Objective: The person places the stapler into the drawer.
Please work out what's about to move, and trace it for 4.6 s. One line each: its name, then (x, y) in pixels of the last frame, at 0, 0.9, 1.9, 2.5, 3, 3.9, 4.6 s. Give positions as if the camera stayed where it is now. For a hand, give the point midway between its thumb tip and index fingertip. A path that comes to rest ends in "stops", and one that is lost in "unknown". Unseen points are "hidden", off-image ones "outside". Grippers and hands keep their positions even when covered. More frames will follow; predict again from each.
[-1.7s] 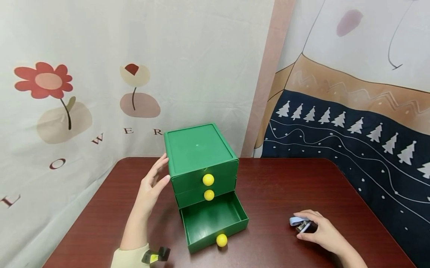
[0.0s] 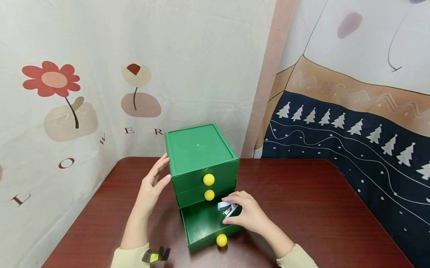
small light blue stapler: (228, 208) (221, 215) (221, 212) (221, 212) (221, 212) hidden hidden
green drawer with yellow knob: (214, 224) (214, 224) (214, 224) (214, 224) (211, 216) (207, 207) (207, 205)
right hand: (217, 212) (212, 215) (216, 242) (214, 244) (208, 228) (202, 210) (229, 204)

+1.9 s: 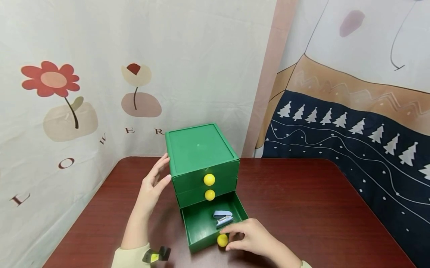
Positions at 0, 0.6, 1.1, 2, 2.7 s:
green drawer with yellow knob: (215, 225) (215, 225) (212, 216) (207, 207) (207, 206)
right hand: (217, 243) (214, 244) (208, 228) (202, 210) (230, 205)

